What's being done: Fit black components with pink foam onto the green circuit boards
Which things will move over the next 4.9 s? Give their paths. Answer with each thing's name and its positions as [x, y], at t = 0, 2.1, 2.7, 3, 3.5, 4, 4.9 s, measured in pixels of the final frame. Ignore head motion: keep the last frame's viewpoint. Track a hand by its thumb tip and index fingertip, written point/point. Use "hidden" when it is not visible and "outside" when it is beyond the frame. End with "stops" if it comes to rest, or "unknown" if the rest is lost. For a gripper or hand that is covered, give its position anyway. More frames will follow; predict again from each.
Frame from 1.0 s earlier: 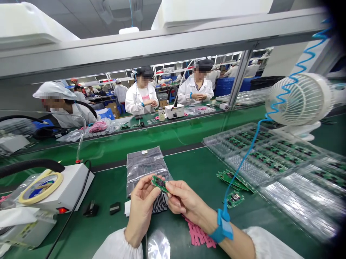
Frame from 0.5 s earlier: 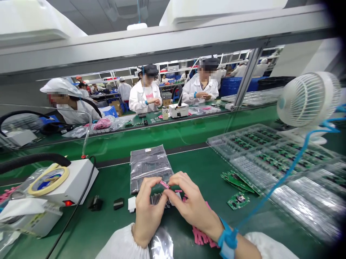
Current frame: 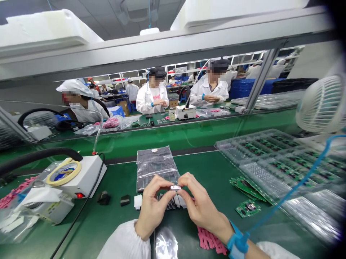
green circuit board: [175, 188] [142, 141] [156, 139] [160, 139] [166, 138] [172, 139] [186, 174]
left hand: [175, 189]/[176, 188] [150, 155]/[150, 153] [160, 141]/[159, 138] [162, 141]/[161, 138] [169, 141]/[168, 138] [175, 140]/[175, 137] [181, 178]/[177, 174]
right hand: [181, 188]/[179, 192] [182, 172]/[181, 172] [186, 170]/[183, 174] [186, 171]/[183, 174] [186, 172]/[183, 174] stops

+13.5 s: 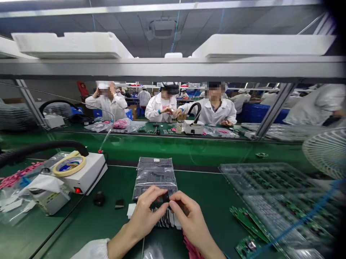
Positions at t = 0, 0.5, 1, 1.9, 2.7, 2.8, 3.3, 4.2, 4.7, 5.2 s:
black rectangular component: [165, 198] [163, 202] [164, 204] [185, 207] [162, 219] [162, 219] [165, 211] [163, 215] [161, 214] [175, 193]
left hand: [166, 201]/[169, 193] [163, 207]/[166, 198] [163, 207]/[167, 198] [160, 207]/[160, 199] [161, 222]/[158, 213] [162, 222]/[159, 214] [158, 208]/[157, 207] [159, 207]/[157, 209] [157, 209]/[154, 218] [149, 252]/[146, 251]
right hand: [171, 199]/[169, 207] [168, 205]/[166, 214] [168, 205]/[165, 214] [179, 204]/[178, 211] [157, 224]/[151, 209] [157, 226]/[151, 211] [162, 219]/[161, 204] [161, 224]/[157, 207] [158, 223]/[157, 209] [172, 199]/[172, 192]

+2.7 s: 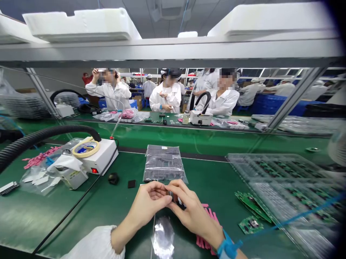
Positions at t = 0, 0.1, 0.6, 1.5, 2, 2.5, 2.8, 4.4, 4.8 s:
black rectangular component: [173, 196] [173, 196] [176, 189] [174, 192] [172, 192] [185, 176] [191, 171] hidden hidden
left hand: [173, 198]/[169, 191] [174, 199]/[170, 192] [170, 187]/[169, 186] [170, 186]/[168, 188] [168, 188]/[166, 195] [161, 222]/[159, 220] [158, 226]/[160, 222] [181, 121]/[179, 121] [195, 138]/[191, 137]
right hand: [168, 200]/[162, 187] [168, 202]/[163, 189] [174, 196]/[172, 183] [173, 199]/[169, 186] [170, 199]/[168, 188] [182, 181]/[181, 175] [188, 173]/[188, 168] unknown

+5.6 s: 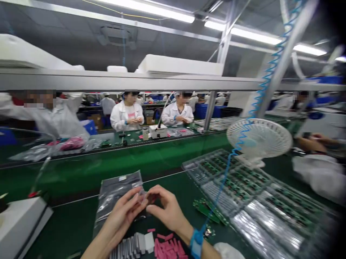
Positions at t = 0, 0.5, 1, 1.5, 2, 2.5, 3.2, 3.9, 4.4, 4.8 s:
black rectangular component: [144, 196] [143, 203] [138, 200] [137, 198] [137, 199] [147, 210] [147, 211] [136, 205] [120, 215] [131, 230]
pink foam strip: hidden [147, 231] [147, 231] [147, 231] [146, 212] [145, 204] [145, 205] [137, 200] [118, 210] [127, 224]
white rectangular plate: [149, 241] [149, 241] [149, 241] [149, 241] [149, 241] [149, 241] [149, 241] [149, 241] [149, 230] [138, 224]
left hand: [141, 195]/[140, 188] [142, 200]/[143, 194] [138, 197]/[138, 193] [135, 196]/[137, 192] [137, 196]/[139, 193] [146, 207]/[147, 202] [147, 208]/[149, 205] [135, 201]/[138, 201] [117, 214]/[123, 211] [130, 226]/[133, 224]
right hand: [144, 208]/[145, 198] [143, 206]/[141, 199] [148, 207]/[148, 214] [154, 223]/[153, 231] [151, 206]/[148, 213] [151, 202]/[150, 207] [150, 203]/[151, 207] [150, 217]/[152, 215] [152, 236]/[147, 229] [138, 230]/[141, 236]

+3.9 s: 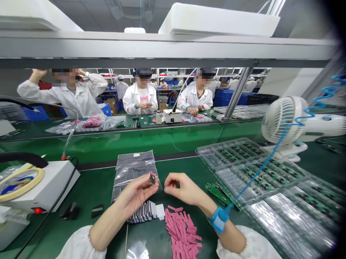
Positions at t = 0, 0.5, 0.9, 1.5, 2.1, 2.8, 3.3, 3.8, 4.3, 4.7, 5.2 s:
black rectangular component: [152, 179] [138, 185] [147, 198] [147, 197] [108, 214] [149, 240] [154, 248] [159, 246] [160, 246] [159, 247] [162, 246]
pink foam strip: [153, 174] [136, 180] [144, 192] [142, 191] [104, 208] [144, 234] hidden hidden hidden hidden hidden
white rectangular plate: [160, 211] [164, 201] [154, 194] [152, 194] [123, 205] [166, 216] [160, 241] [163, 239] [164, 239] [163, 241] [166, 244]
left hand: [151, 176]/[154, 175] [135, 184]/[140, 182] [146, 195]/[150, 194] [145, 195]/[147, 193] [106, 213]/[112, 210] [145, 235]/[155, 233] [154, 243]/[158, 228] [156, 244]/[160, 229] [157, 245]/[160, 229] [160, 249]/[163, 233] [161, 244]/[164, 232]
right hand: [164, 191]/[166, 190] [166, 206]/[162, 200] [154, 199]/[157, 205] [153, 199]/[151, 205] outside [166, 226]/[163, 204] [170, 256]/[157, 256] [177, 254]/[165, 255] [177, 257]/[165, 256] outside [174, 258]/[162, 256]

